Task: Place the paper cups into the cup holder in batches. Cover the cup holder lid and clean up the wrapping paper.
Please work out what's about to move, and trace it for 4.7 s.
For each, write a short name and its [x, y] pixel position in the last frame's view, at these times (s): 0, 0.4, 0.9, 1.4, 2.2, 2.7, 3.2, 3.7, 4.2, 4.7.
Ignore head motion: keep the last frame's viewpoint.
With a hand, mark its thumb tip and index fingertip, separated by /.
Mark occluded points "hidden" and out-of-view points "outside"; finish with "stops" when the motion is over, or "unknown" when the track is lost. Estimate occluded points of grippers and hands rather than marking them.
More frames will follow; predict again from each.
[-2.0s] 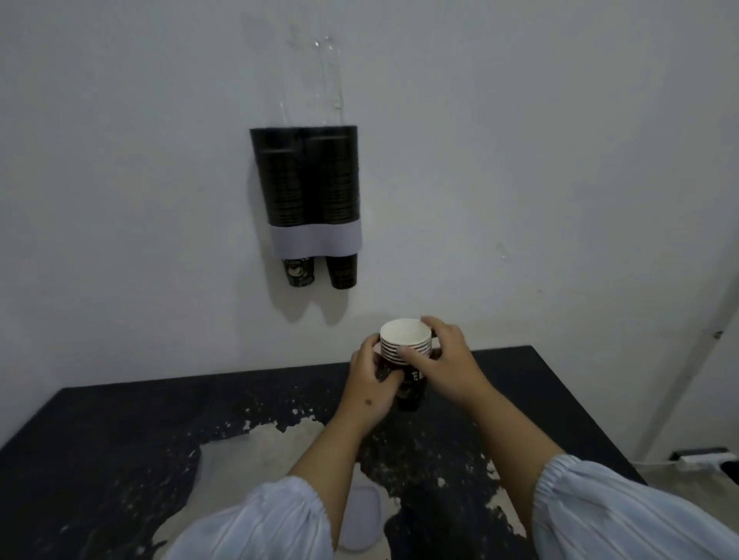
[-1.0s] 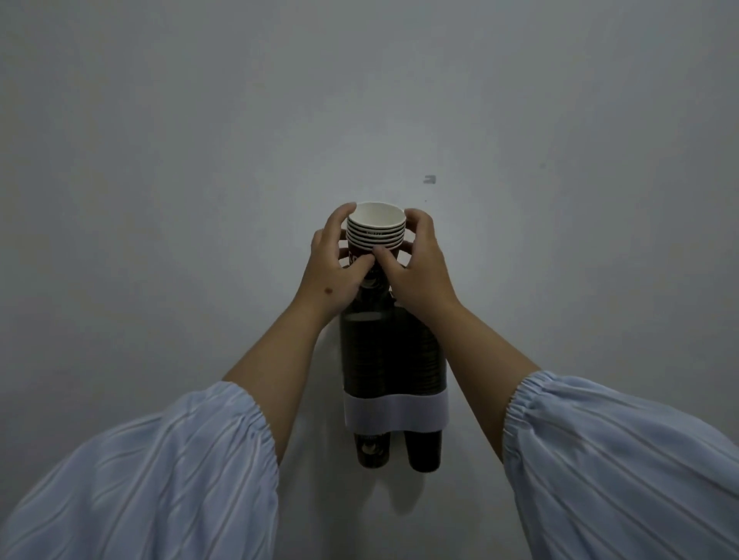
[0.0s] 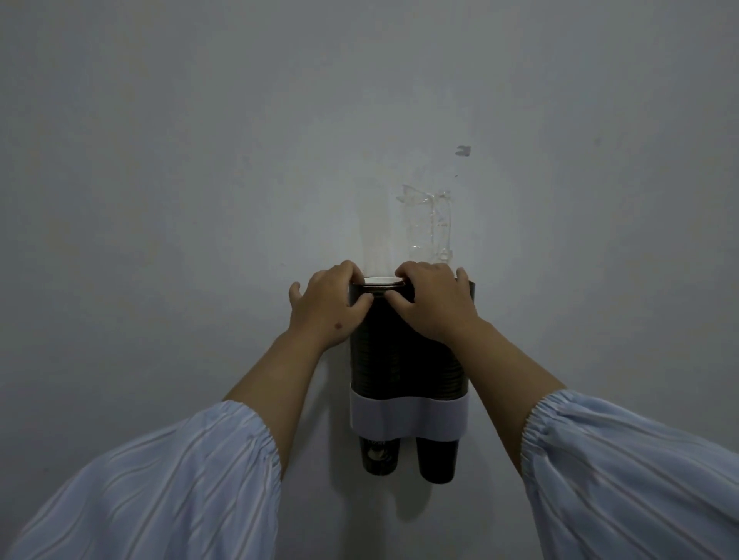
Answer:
left hand: [367, 288]/[359, 281] [373, 296]/[364, 283] [375, 297]/[363, 286] [379, 295]/[363, 286] [377, 294]/[362, 295] [363, 358]/[348, 314] outside/[345, 525] outside outside outside
right hand: [387, 286]/[398, 276] [388, 293]/[399, 283] [386, 294]/[400, 288] [382, 298]/[400, 289] [382, 298]/[400, 295] [391, 347]/[393, 288] outside/[386, 484] outside outside outside

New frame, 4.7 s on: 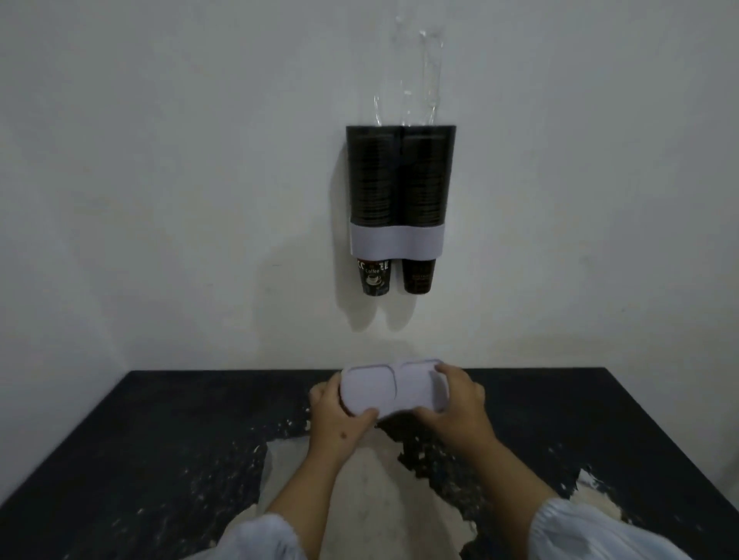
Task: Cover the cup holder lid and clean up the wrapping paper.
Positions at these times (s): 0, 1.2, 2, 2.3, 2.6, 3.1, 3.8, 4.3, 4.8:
lavender cup holder lid: [394, 388] [399, 118] stops
translucent white wrapper: [289, 473] [289, 473] [289, 473] [289, 473] [289, 473] [289, 473] [302, 479] [323, 474] [435, 481]
left hand: [379, 409]/[347, 372] [366, 119]/[344, 110] [368, 117]/[345, 108] [360, 166]/[334, 151] [317, 295]/[301, 282] [280, 464]/[249, 464] [303, 457]/[307, 434] [293, 372]/[340, 391] [376, 387]/[399, 403]
right hand: [409, 405]/[433, 363] [418, 116]/[444, 116] [414, 117]/[451, 102] [414, 179]/[461, 152] [379, 293]/[415, 263] [306, 463]/[337, 437] [339, 428]/[337, 431] [405, 371]/[371, 409] [456, 418]/[442, 403]

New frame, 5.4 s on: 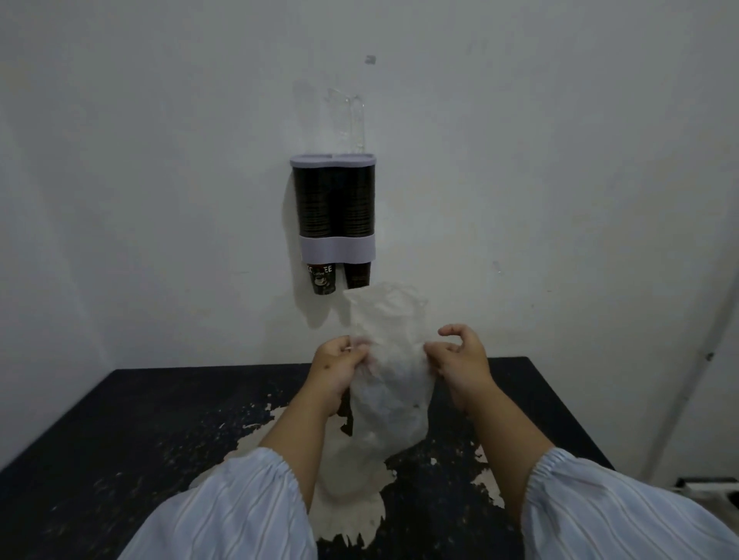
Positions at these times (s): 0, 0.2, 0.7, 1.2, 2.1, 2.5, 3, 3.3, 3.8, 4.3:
translucent white wrapper: [389, 375] [408, 385] [429, 395] [436, 403] [449, 443] [490, 455] [505, 445] [484, 390] [473, 379] [485, 377]
left hand: [365, 347]/[373, 341] [378, 329]/[361, 311] [412, 325]/[406, 310] [392, 299]/[393, 305] [423, 341]/[436, 321] [449, 365]/[433, 327] [413, 336]/[408, 351] [457, 334]/[476, 380] [445, 345]/[450, 354] [455, 328]/[482, 338]
right hand: [425, 347]/[435, 335] [453, 343]/[443, 337] [442, 324]/[443, 323] [438, 342]/[442, 325] [457, 367]/[473, 377] [478, 348]/[470, 351] [495, 363]/[507, 348] [468, 368]/[476, 364] [477, 369]/[485, 348] [477, 356]/[463, 353]

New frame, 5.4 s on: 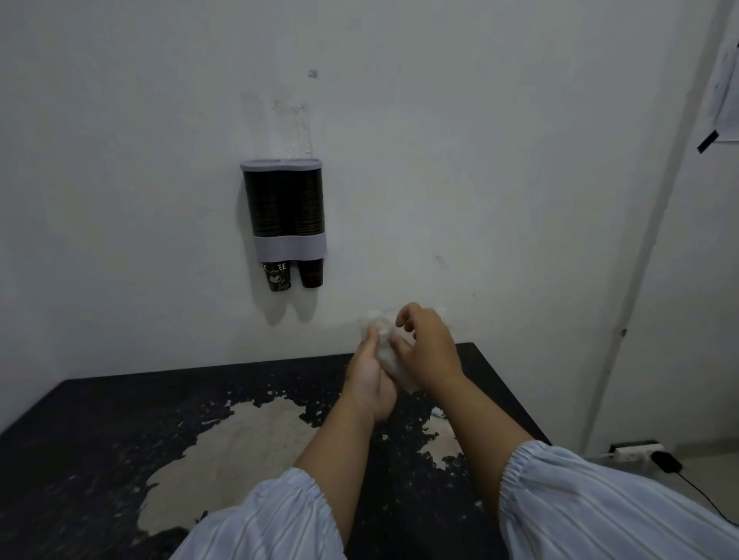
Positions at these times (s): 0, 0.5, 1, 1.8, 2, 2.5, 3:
translucent white wrapper: [390, 349] [364, 333] [353, 342] [402, 415] [435, 425] [593, 481] outside
left hand: [374, 325]/[404, 331] [351, 321]/[378, 326] [345, 328]/[378, 333] [395, 397]/[408, 394] [429, 403]/[441, 402] [570, 423]/[591, 439] outside
right hand: [395, 332]/[396, 323] [366, 326]/[365, 319] [344, 350]/[354, 349] [407, 401]/[407, 401] [443, 414]/[447, 411] [602, 461]/[604, 451] outside

